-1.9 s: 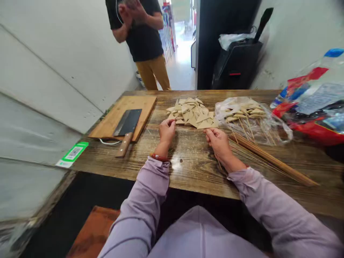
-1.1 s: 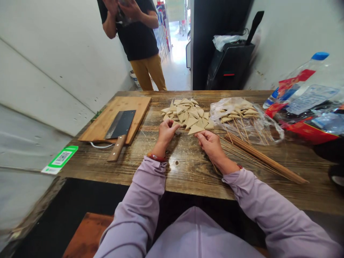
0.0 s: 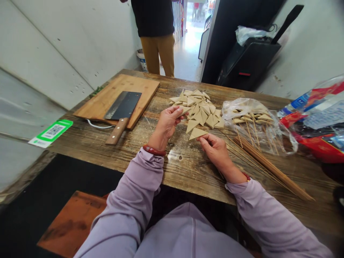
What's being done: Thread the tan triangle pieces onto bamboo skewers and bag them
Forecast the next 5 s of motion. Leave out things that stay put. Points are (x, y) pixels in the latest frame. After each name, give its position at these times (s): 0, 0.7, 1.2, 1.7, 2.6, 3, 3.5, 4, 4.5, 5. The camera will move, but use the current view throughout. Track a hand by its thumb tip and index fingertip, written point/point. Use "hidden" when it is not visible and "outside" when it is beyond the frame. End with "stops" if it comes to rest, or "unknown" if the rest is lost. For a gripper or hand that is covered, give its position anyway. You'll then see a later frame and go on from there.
tan triangle piece: (184, 110) (185, 110) (187, 111) (189, 113) (191, 114) (192, 115) (189, 113) stops
left hand: (187, 108)/(184, 110) (188, 109)/(185, 109) (190, 111)/(188, 112) (190, 110)/(188, 113) (192, 110)/(190, 119) (194, 112)/(193, 118) (189, 108)/(189, 114) (191, 109)/(192, 114) (192, 109)/(190, 117) (189, 110)/(188, 112)

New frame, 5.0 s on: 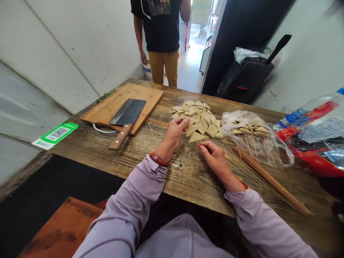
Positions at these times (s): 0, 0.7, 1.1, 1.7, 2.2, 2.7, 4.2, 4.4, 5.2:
thin bamboo skewer: (210, 165) (212, 164) (206, 158) hidden hidden hidden hidden hidden hidden
clear plastic bag of skewers: (253, 135) (253, 135) (253, 135) (253, 135) (259, 128) (260, 129) (256, 133) stops
bundle of bamboo skewers: (270, 180) (270, 180) (270, 180) (270, 180) (270, 180) (270, 180) (272, 174) (268, 174) (260, 179)
left hand: (192, 119)/(191, 122) (191, 113)/(192, 120) (197, 123)/(195, 121) (198, 114)/(196, 116) (235, 131)/(237, 126) (246, 118)/(248, 107) (215, 139)/(214, 138) (212, 139)/(212, 139) (209, 150)/(211, 152)
right hand: (200, 147)/(198, 148) (202, 144)/(199, 146) (200, 142)/(196, 143) (226, 144)/(221, 145) (284, 152)/(275, 153) (268, 145)/(261, 148) (257, 171)/(255, 166) (256, 173)/(262, 163) (257, 179)/(254, 174)

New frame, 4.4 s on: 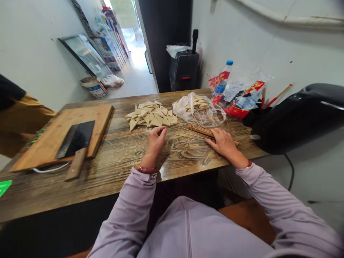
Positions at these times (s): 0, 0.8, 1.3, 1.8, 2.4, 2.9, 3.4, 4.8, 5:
bundle of bamboo skewers: (213, 135) (210, 142) (210, 140) stops
thin bamboo skewer: hidden hidden (178, 138) (175, 135) (165, 145) (166, 162) (165, 156) (175, 151) (176, 151)
left hand: (166, 130)/(168, 130) (171, 139)/(174, 141) (164, 135)/(164, 137) (155, 130)/(152, 128) (136, 131)/(133, 127) (153, 132)/(152, 126) (154, 129)/(152, 124) stops
right hand: (207, 139)/(209, 130) (208, 143)/(207, 140) (209, 142)/(208, 139) (212, 139)/(209, 135) (181, 139)/(176, 135) (155, 145)/(156, 147) (156, 139)/(159, 141) (160, 134)/(160, 137) (160, 133)/(159, 136)

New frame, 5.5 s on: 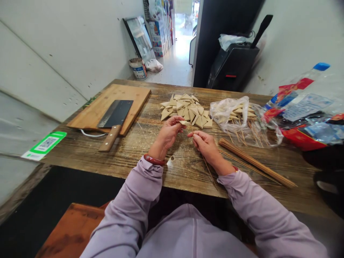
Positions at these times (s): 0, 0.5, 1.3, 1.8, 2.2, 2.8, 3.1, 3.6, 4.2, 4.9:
left hand: (185, 124)/(183, 121) (186, 125)/(185, 117) (184, 123)/(181, 116) (185, 123)/(182, 117) (185, 124)/(182, 117) (188, 125)/(185, 118) (189, 125)/(185, 119) (188, 121)/(186, 127) stops

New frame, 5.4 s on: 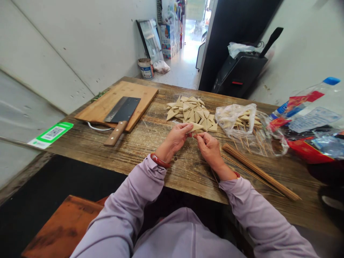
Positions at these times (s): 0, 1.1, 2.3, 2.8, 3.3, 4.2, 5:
tan triangle piece: (196, 127) (188, 124) (195, 128) (204, 123) (202, 123) (194, 128) (189, 132)
left hand: (198, 124)/(196, 128) (189, 120)/(186, 124) (192, 121)/(192, 125) (186, 122)/(187, 123) (189, 121)/(187, 121) (186, 120)/(181, 116) (185, 118)/(182, 117)
right hand: (197, 137)/(194, 139) (194, 140)/(189, 139) (198, 136)/(193, 135) (204, 129)/(200, 130) (203, 130)/(198, 130) (197, 136)/(193, 136) (193, 141)/(189, 140)

